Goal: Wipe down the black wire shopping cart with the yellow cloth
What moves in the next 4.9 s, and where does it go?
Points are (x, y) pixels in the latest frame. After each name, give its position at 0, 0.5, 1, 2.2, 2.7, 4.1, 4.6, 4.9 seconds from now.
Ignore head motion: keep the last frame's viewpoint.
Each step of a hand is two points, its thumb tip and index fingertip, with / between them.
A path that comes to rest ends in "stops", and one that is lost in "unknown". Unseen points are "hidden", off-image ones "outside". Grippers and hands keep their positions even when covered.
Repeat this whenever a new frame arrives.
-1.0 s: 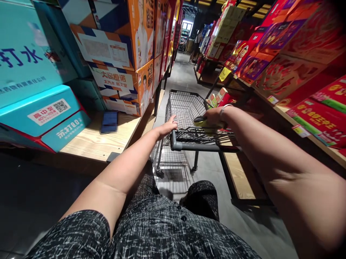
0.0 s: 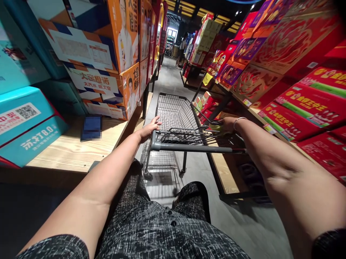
black wire shopping cart: (178, 124) (178, 122) (178, 123) hidden (179, 124) (183, 125) (184, 125) (191, 124)
yellow and gray cloth: (215, 127) (165, 125) (204, 136) (146, 144) (224, 149) (209, 149) (236, 152) (197, 146)
right hand: (219, 127)/(216, 129) (174, 128)/(165, 127) (214, 141)/(206, 142) (154, 148)/(145, 148) (221, 161)/(227, 157) (209, 160)/(208, 163) (232, 161)/(232, 165) (199, 156)/(196, 157)

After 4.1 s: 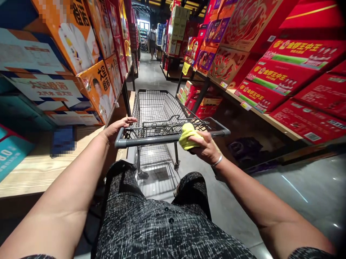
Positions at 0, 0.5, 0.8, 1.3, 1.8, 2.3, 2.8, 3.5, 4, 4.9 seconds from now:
black wire shopping cart: (159, 119) (161, 118) (163, 116) (162, 115) (165, 113) (165, 111) (163, 114) (163, 111) (167, 109) (171, 113)
yellow and gray cloth: (189, 137) (214, 133) (175, 136) (219, 130) (203, 115) (190, 118) (177, 127) (180, 125) (181, 118) (168, 118)
left hand: (130, 126)/(136, 121) (134, 125)/(133, 115) (171, 136)/(164, 129) (168, 142)/(161, 132) (153, 121)/(148, 122) (181, 134)/(182, 128) (169, 119)/(169, 124) (171, 127)/(171, 122) (168, 128)/(173, 125) (149, 121)/(156, 117)
right hand: (190, 147)/(190, 149) (211, 143)/(212, 146) (178, 146)/(175, 147) (221, 138)/(223, 139) (203, 119)/(200, 113) (188, 117)/(188, 113) (172, 131)/(174, 125) (178, 129)/(180, 125) (179, 125)/(179, 116) (167, 125)/(166, 119)

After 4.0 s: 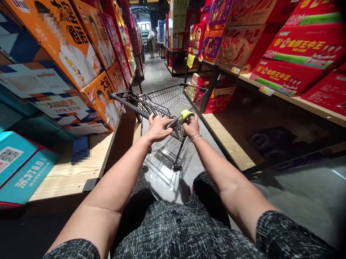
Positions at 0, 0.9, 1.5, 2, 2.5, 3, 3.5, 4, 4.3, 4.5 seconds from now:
black wire shopping cart: (168, 109) (173, 113) (178, 118) (184, 125) (182, 138) (181, 140) (177, 141) (174, 138) stops
yellow and gray cloth: (186, 117) (172, 118) (181, 113) (173, 122) (170, 122) (167, 126) (167, 121) (152, 102) (154, 104) (159, 122)
left hand: (170, 130)/(176, 125) (152, 125)/(158, 119) (151, 122)/(148, 113) (144, 112)/(136, 102) (159, 117)/(158, 107) (165, 128)/(164, 123) (163, 127)/(166, 122) (147, 120)/(138, 109) stops
right hand: (184, 124)/(184, 115) (171, 125)/(170, 120) (183, 119)/(180, 115) (174, 126)/(173, 123) (170, 120)/(169, 120) (164, 125)/(166, 122) (164, 118)/(168, 114) (152, 110)/(150, 101) (154, 113)/(151, 108) (161, 128)/(156, 125)

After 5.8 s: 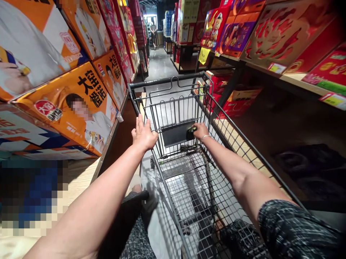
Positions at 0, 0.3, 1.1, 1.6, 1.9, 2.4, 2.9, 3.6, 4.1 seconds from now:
black wire shopping cart: (192, 165) (192, 166) (193, 167) (193, 173) (192, 173) (193, 165) (193, 157) (193, 160) (190, 165)
yellow and gray cloth: (191, 131) (195, 117) (206, 155) (219, 126) (212, 165) (202, 144) (164, 154) (194, 157) (176, 174)
left hand: (153, 132)/(148, 120) (154, 133)/(149, 121) (154, 133)/(152, 122) (156, 133)/(153, 121) (153, 132)/(149, 115) (167, 144)/(161, 130) (167, 144)/(164, 134) (169, 145)/(167, 135) (167, 147)/(167, 138)
right hand: (196, 131)/(192, 126) (197, 123)/(193, 116) (203, 160)/(201, 163) (218, 138)/(214, 138) (213, 172)/(211, 175) (203, 150)/(198, 145) (168, 161)/(163, 156) (193, 165)/(191, 159) (183, 179)/(174, 176)

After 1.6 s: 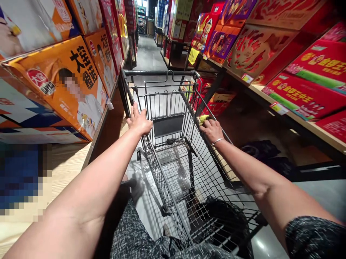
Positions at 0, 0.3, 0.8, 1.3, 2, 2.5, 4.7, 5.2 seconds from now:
black wire shopping cart: (181, 158) (180, 159) (181, 152) (182, 145) (182, 147) (180, 151) (180, 154) (181, 154)
yellow and gray cloth: (204, 120) (195, 154) (188, 136) (153, 145) (180, 148) (164, 163) hidden hidden
left hand: (150, 122)/(147, 111) (148, 121)/(144, 105) (160, 132)/(154, 120) (160, 133)/(157, 124) (162, 134)/(160, 125) (161, 135)/(161, 127) (171, 139)/(166, 129) (166, 131)/(161, 126)
right hand: (203, 131)/(199, 131) (196, 160)/(193, 163) (189, 142)/(185, 137) (157, 151)/(152, 147) (179, 155)/(177, 150) (170, 167)/(162, 165) unknown

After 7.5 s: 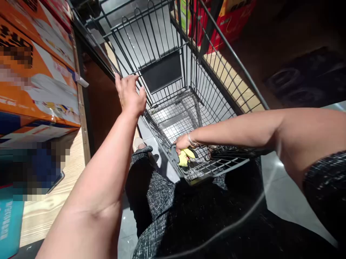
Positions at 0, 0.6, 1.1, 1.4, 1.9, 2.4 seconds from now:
black wire shopping cart: (178, 104) (175, 93) (177, 79) (178, 81) (183, 98) (182, 93)
yellow and gray cloth: hidden (166, 146) (154, 130) (149, 122) (152, 108) (155, 55)
left hand: (147, 88)/(139, 78) (140, 82)/(121, 66) (151, 137)/(132, 120) (135, 131)/(128, 115) (134, 130)/(117, 116) (138, 133)/(123, 116)

